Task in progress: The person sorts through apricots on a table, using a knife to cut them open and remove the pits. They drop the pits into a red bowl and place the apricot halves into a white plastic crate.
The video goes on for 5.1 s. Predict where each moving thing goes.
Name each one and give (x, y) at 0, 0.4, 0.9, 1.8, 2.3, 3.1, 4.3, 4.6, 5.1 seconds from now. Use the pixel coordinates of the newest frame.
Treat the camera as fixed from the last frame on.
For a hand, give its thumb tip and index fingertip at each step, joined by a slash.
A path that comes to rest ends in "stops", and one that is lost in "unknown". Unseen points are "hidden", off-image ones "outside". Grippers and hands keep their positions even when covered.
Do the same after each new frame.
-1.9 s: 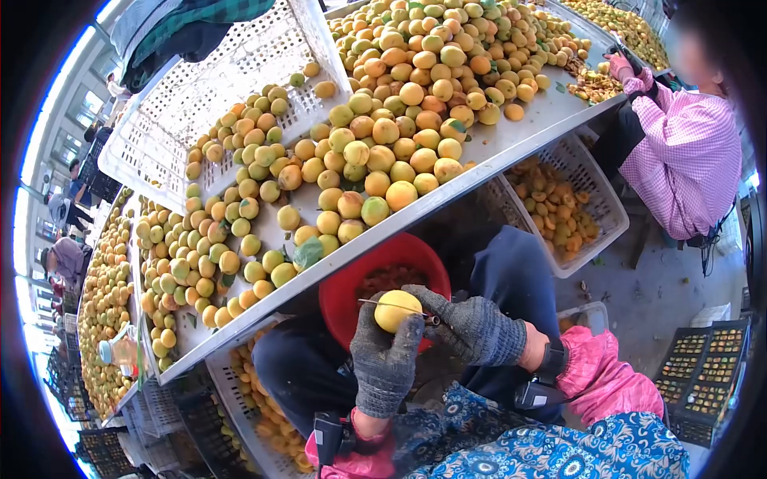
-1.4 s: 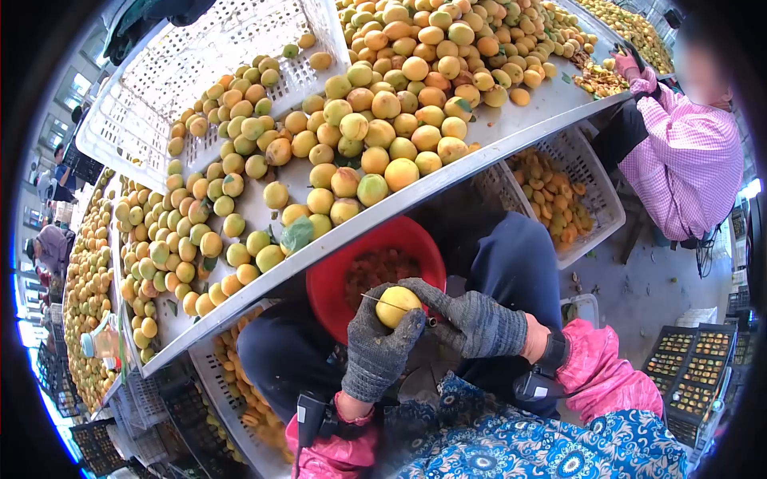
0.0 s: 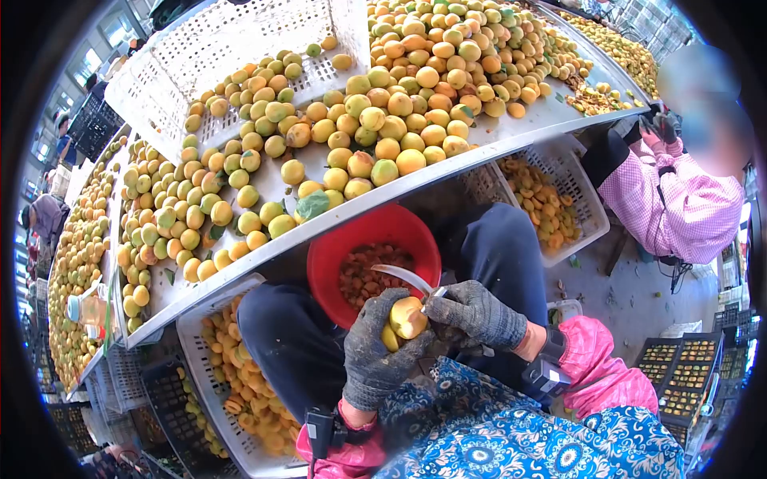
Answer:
curved knife with red handle: (429, 291) (426, 289) (426, 292) (438, 294) (433, 296) (406, 256) (397, 234) (414, 222) (435, 181)
yellow apricot: (405, 320) (416, 328) (417, 330) (423, 330) (402, 324) (383, 290) hidden hidden hidden
left hand: (434, 336)/(402, 296) (438, 340)/(413, 299) (431, 341)/(415, 302) (431, 337)/(423, 307) (409, 332)/(397, 303) (392, 305)/(375, 270) (208, 328)/(193, 318) (286, 153)/(284, 128) (324, 132)/(322, 109)
right hand: (427, 305)/(425, 323) (425, 309)/(420, 323) (431, 312)/(421, 325) (443, 313)/(433, 330) (420, 322)/(414, 304) (398, 290)/(395, 278) (404, 250)/(405, 237) (417, 233)/(418, 224) (427, 193)/(427, 187)

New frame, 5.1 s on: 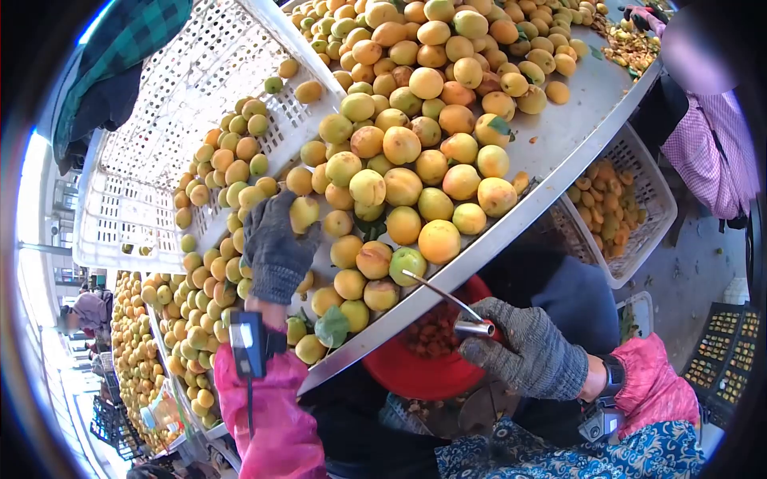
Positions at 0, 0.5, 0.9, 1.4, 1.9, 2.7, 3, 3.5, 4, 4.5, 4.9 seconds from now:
curved knife with red handle: (475, 321) (451, 389) (470, 431) (505, 424) (520, 416) (500, 423) (497, 432) (482, 426) (470, 423) (469, 447) (455, 478)
yellow-green apricot: (303, 214) (396, 378) (433, 442) (467, 450) (472, 441) (470, 428) (461, 431) (449, 426) (438, 416) (444, 440) (445, 452)
left hand: (311, 227)/(295, 197) (400, 408)/(400, 354) outside/(439, 415) outside/(465, 417) (493, 470)/(480, 421) (480, 450)/(475, 416) (482, 461)/(468, 424) (473, 443)/(440, 418) (455, 430)/(428, 405) (448, 460)/(435, 432) (428, 462)/(439, 444)
right hand: (464, 358)/(464, 327) (451, 413)/(436, 365) (467, 454)/(448, 422) (509, 450)/(488, 429) (533, 441)/(520, 425) (499, 442)/(508, 416) (492, 448)/(499, 423) (487, 436)/(487, 418) (478, 435)/(479, 416) (471, 470)/(453, 436) outside/(421, 466)

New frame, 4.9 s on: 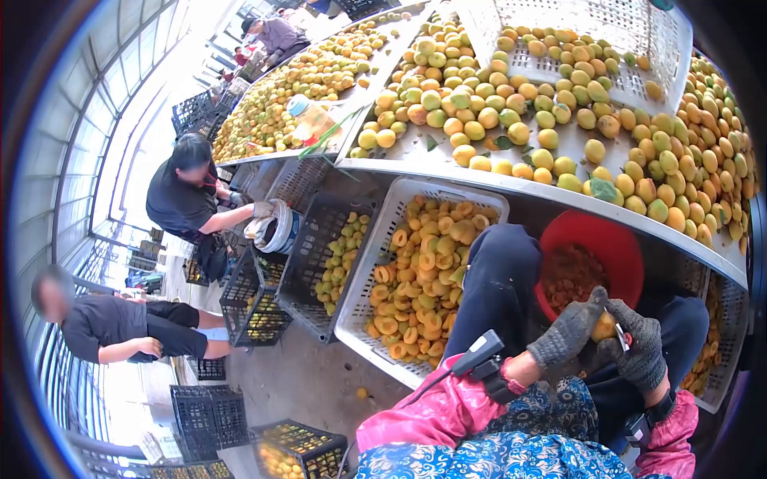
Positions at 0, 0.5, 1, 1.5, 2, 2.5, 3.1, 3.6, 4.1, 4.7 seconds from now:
curved knife with red handle: (621, 336) (614, 313) (598, 295) (583, 272) (627, 275) (619, 257) (627, 259) (625, 258) (616, 255) (611, 267)
yellow-green apricot: (603, 326) (602, 308) (590, 292) (598, 274) (591, 267) (583, 258) (587, 259) (588, 261) (581, 255) (567, 247)
left hand: (608, 312)/(607, 315) (598, 267)/(606, 306) (583, 251)/(600, 284) (590, 275)/(582, 246) (588, 260)/(599, 259) (586, 259)/(574, 239) (594, 275)/(583, 241) (595, 273)/(583, 243) (588, 259)/(582, 239) (573, 255)/(573, 234)
right hand: (600, 346)/(609, 306) (595, 325)/(606, 286) (574, 303)/(589, 273) (566, 277)/(570, 260) (607, 289)/(612, 266) (613, 265)/(604, 262) (622, 261)/(611, 263) (619, 259)/(608, 264) (608, 257)/(600, 264) (610, 276)/(600, 277)

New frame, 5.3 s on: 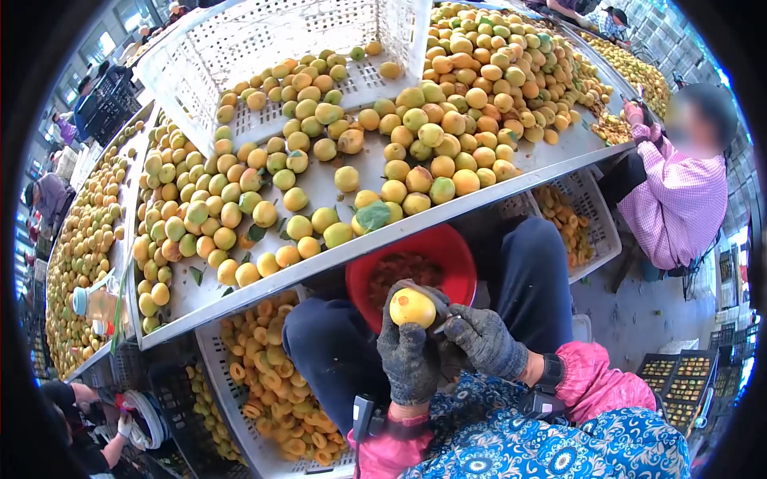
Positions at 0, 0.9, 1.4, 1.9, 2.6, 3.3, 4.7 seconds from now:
curved knife with red handle: (443, 321) (461, 302) (460, 311) (470, 320) (518, 275) (481, 226) (480, 223)
yellow-green apricot: (412, 309) (438, 295) (438, 305) (450, 311) (448, 315) (467, 321) (443, 295)
left hand: (411, 330)/(412, 287) (427, 298)/(433, 280) (417, 294)/(439, 290) (433, 298)/(448, 295) (409, 299)/(447, 299) (461, 308)/(454, 300) (426, 273)/(438, 270)
right hand: (447, 324)/(436, 320) (457, 310)/(446, 322) (461, 333)/(448, 323) (467, 334)/(456, 337) (517, 280)/(510, 297) (474, 247)/(469, 237) (455, 243)/(446, 237)

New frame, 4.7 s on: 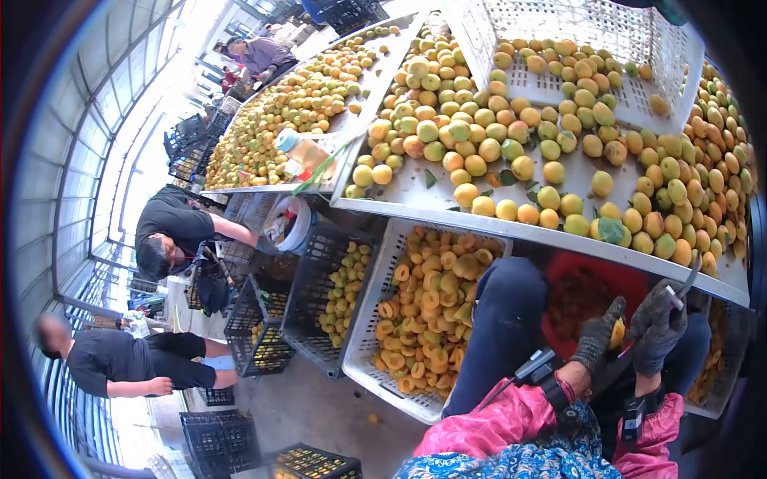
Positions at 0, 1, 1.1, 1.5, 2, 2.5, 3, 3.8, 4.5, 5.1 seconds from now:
curved knife with red handle: (678, 296) (649, 296) (624, 288) (625, 324) (623, 323) (627, 321) (641, 330) (677, 312) (647, 308) (636, 320)
yellow-green apricot: (616, 333) (611, 317) (609, 318) (602, 322) (598, 316) (598, 327) (597, 339) (595, 341) (599, 360) (594, 369)
left hand: (619, 305)/(627, 310) (595, 294)/(627, 302) (617, 318)/(620, 302) (588, 298)/(603, 297) (600, 314)/(599, 313) (597, 338)/(597, 325) (593, 325)/(600, 322) (579, 315)/(604, 327) (613, 369)/(612, 331) (608, 371)/(610, 343)
right hand: (655, 298)/(652, 288) (614, 309)/(619, 286) (586, 306)/(591, 277) (603, 330)/(606, 307) (605, 316)/(606, 303) (601, 321)/(598, 313) (625, 316)/(621, 311) (661, 287)/(647, 284) (629, 297)/(625, 295) (618, 314)/(616, 315)

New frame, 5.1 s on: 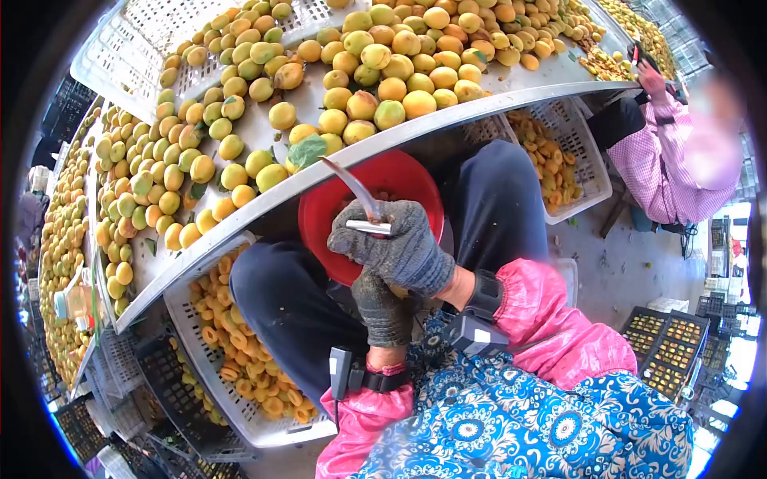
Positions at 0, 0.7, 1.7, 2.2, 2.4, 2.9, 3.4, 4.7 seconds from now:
curved knife with red handle: (374, 220) (421, 173) (427, 187) (427, 215) (403, 222) (386, 235) (421, 219) (363, 269)
yellow-green apricot: (399, 289) (406, 289) (417, 279) (410, 300) (415, 300) (418, 299) (408, 307) (393, 320)
left hand: (419, 277)/(392, 252) (385, 259)/(410, 252) (379, 258)/(419, 256) (382, 270)/(420, 268) (392, 272)/(437, 280) (397, 282)/(424, 283) (387, 280)/(419, 289) (365, 300)/(392, 289)
right hand: (339, 236)/(341, 238) (398, 178)/(392, 200) (393, 207)/(390, 219) (396, 244)/(392, 253) (378, 258)/(376, 259) (362, 280)/(366, 276) (389, 242)/(391, 247) (341, 308)/(343, 307)

